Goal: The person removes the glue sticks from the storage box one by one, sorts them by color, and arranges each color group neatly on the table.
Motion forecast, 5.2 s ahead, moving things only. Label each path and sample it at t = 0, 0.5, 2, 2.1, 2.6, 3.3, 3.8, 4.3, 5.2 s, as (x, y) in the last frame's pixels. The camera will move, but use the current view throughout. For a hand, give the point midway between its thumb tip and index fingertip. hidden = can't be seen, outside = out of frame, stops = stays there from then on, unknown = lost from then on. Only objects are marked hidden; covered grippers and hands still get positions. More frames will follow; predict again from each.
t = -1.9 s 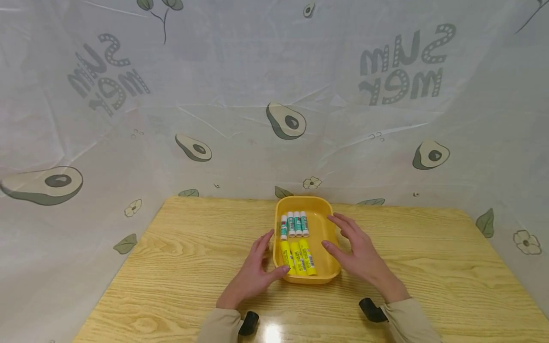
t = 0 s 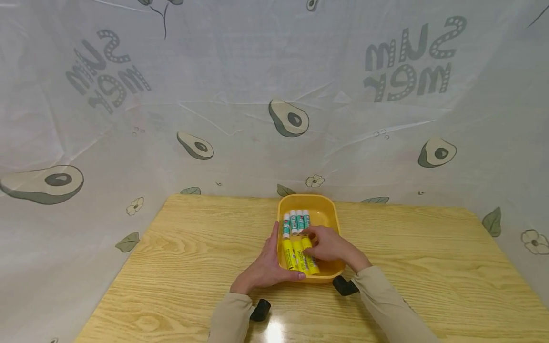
yellow glue stick: (311, 256) (310, 257) (319, 239) (322, 238) (339, 240) (356, 251) (358, 258) (358, 263) (355, 264)
right hand: (307, 245) (308, 248) (322, 224) (326, 223) (342, 224) (359, 234) (360, 243) (359, 249) (358, 251)

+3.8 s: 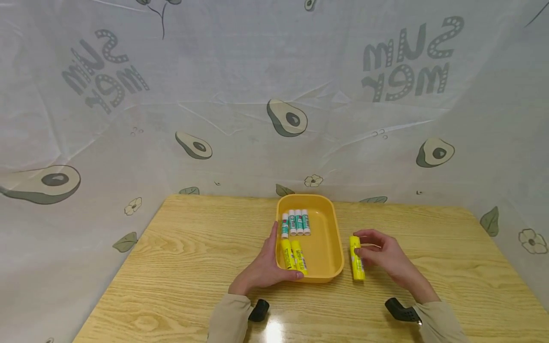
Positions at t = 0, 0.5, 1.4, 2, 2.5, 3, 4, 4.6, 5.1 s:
yellow glue stick: (357, 258) (358, 261) (355, 261) (354, 274) (358, 260) stops
right hand: (359, 242) (358, 249) (357, 250) (359, 250) (361, 247) (363, 235) (346, 229) (337, 232) (328, 231)

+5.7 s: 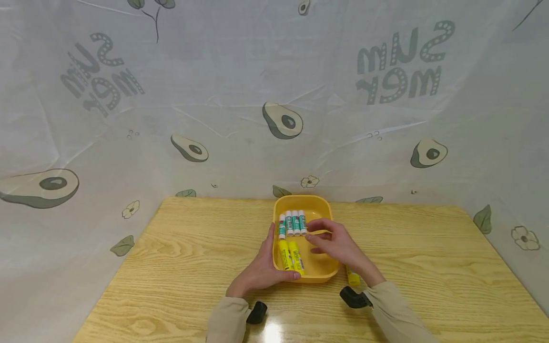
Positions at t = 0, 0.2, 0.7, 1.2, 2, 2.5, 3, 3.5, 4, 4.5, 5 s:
yellow glue stick: (296, 258) (296, 258) (296, 258) (296, 258) (296, 259) (297, 258) (296, 257) (296, 251) (305, 243) (320, 240) (331, 243)
right hand: (311, 232) (307, 231) (301, 236) (297, 241) (296, 247) (296, 246) (295, 244) (296, 235) (307, 226) (322, 223) (332, 224)

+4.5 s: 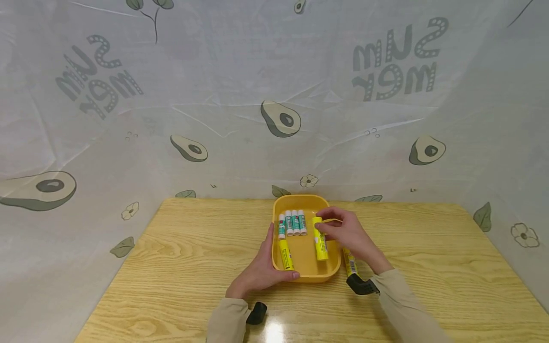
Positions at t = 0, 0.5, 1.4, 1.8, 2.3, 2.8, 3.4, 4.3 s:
yellow glue stick: (320, 238) (331, 241) (352, 249) (358, 254) (364, 260) stops
right hand: (321, 221) (331, 223) (351, 229) (359, 234) (363, 241) (364, 245) stops

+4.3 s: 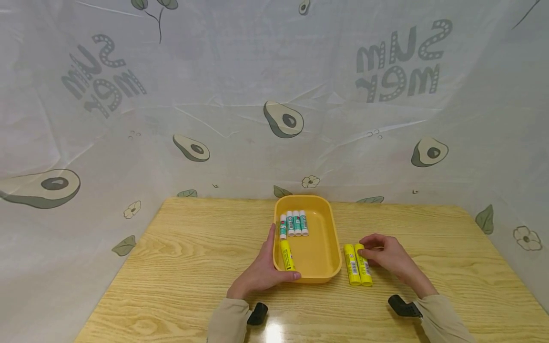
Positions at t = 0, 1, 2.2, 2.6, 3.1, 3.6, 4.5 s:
right hand: (364, 248) (368, 250) (365, 249) (366, 249) (370, 243) (360, 228) (328, 217)

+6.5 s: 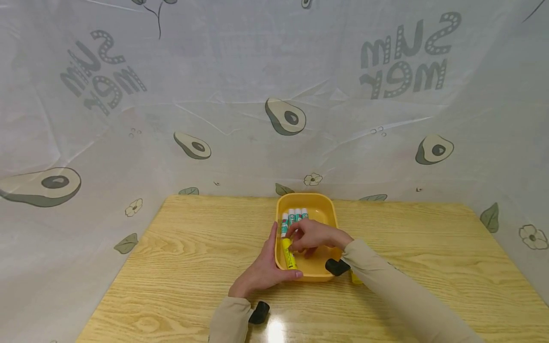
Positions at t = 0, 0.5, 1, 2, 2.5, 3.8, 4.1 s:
yellow glue stick: (289, 254) (295, 256) (300, 256) (320, 234) (336, 233) (373, 253) (380, 257)
right hand: (293, 245) (297, 246) (300, 245) (319, 220) (335, 216) (374, 235) (381, 240)

